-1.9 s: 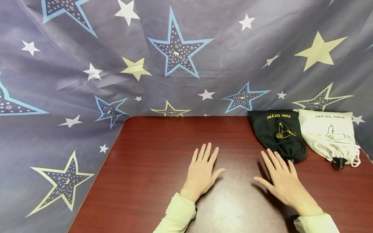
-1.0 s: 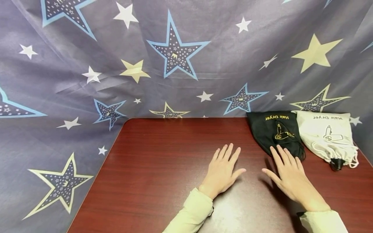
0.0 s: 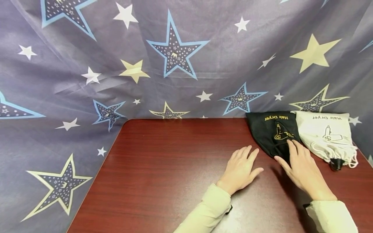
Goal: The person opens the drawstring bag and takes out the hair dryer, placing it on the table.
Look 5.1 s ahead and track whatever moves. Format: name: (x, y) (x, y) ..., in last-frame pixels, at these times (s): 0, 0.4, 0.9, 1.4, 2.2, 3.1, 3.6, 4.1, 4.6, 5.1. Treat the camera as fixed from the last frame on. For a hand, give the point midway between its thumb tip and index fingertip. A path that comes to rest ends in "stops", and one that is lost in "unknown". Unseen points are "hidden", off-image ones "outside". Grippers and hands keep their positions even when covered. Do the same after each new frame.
black drawstring hair dryer bag: (276, 133) (276, 133) (276, 133) (276, 133) (275, 132) (274, 132) (274, 132) (272, 133) (269, 134) (267, 135)
left hand: (254, 158) (260, 156) (266, 153) (270, 150) (273, 151) (274, 151) (273, 151) (270, 153) (268, 153) (266, 154)
right hand: (276, 147) (280, 144) (282, 140) (282, 139) (280, 140) (280, 141) (280, 142) (276, 143) (274, 143) (271, 144)

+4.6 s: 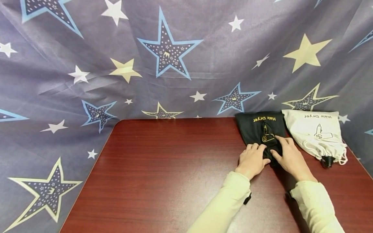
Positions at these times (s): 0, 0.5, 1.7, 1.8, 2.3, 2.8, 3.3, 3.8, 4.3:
black drawstring hair dryer bag: (263, 133) (261, 135) (254, 137) (254, 137) (251, 137) (248, 138) (244, 139) (241, 139) (237, 140)
left hand: (262, 152) (260, 153) (252, 155) (251, 155) (248, 156) (245, 157) (241, 157) (238, 159) (234, 159)
right hand: (268, 142) (265, 143) (258, 146) (258, 146) (255, 147) (251, 148) (247, 148) (244, 149) (240, 149)

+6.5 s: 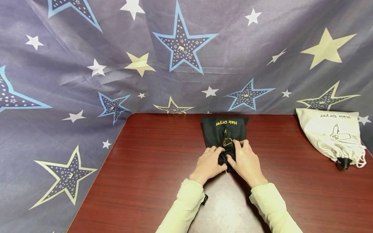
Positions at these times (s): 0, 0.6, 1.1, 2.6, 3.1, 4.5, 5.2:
left hand: (220, 157) (216, 157) (217, 157) (216, 156) (215, 155) (212, 157) (209, 158)
right hand: (226, 147) (222, 148) (224, 154) (226, 154) (227, 154) (230, 155) (232, 156)

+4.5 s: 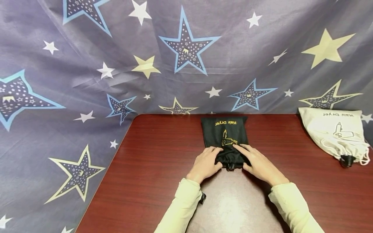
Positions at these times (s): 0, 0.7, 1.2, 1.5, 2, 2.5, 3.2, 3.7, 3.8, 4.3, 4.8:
left hand: (216, 155) (214, 157) (213, 158) (212, 158) (210, 158) (209, 157) (206, 155) (205, 156) (204, 156) (204, 155) (215, 151)
right hand: (234, 154) (236, 154) (236, 154) (236, 154) (239, 155) (241, 155) (242, 155) (242, 156) (242, 156) (242, 158) (235, 148)

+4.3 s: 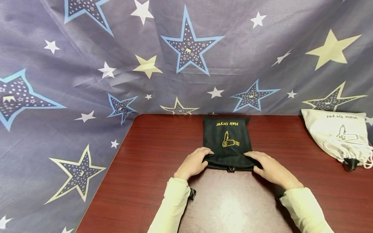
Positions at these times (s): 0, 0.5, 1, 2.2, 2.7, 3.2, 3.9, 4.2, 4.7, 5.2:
left hand: (205, 156) (217, 152) (223, 152) (222, 153) (222, 154) (225, 154) (222, 155) stops
right hand: (244, 159) (237, 149) (233, 146) (232, 147) (231, 148) (232, 144) (232, 145) (232, 145) (237, 140) (238, 142)

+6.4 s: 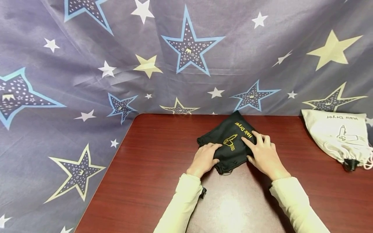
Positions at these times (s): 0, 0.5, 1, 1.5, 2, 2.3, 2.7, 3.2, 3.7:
left hand: (215, 152) (214, 150) (214, 150) (215, 149) (212, 148) (205, 146) (197, 148) (200, 147) (200, 150)
right hand: (240, 146) (241, 148) (250, 144) (253, 145) (252, 149) (255, 151) (258, 154) (258, 156) (262, 157)

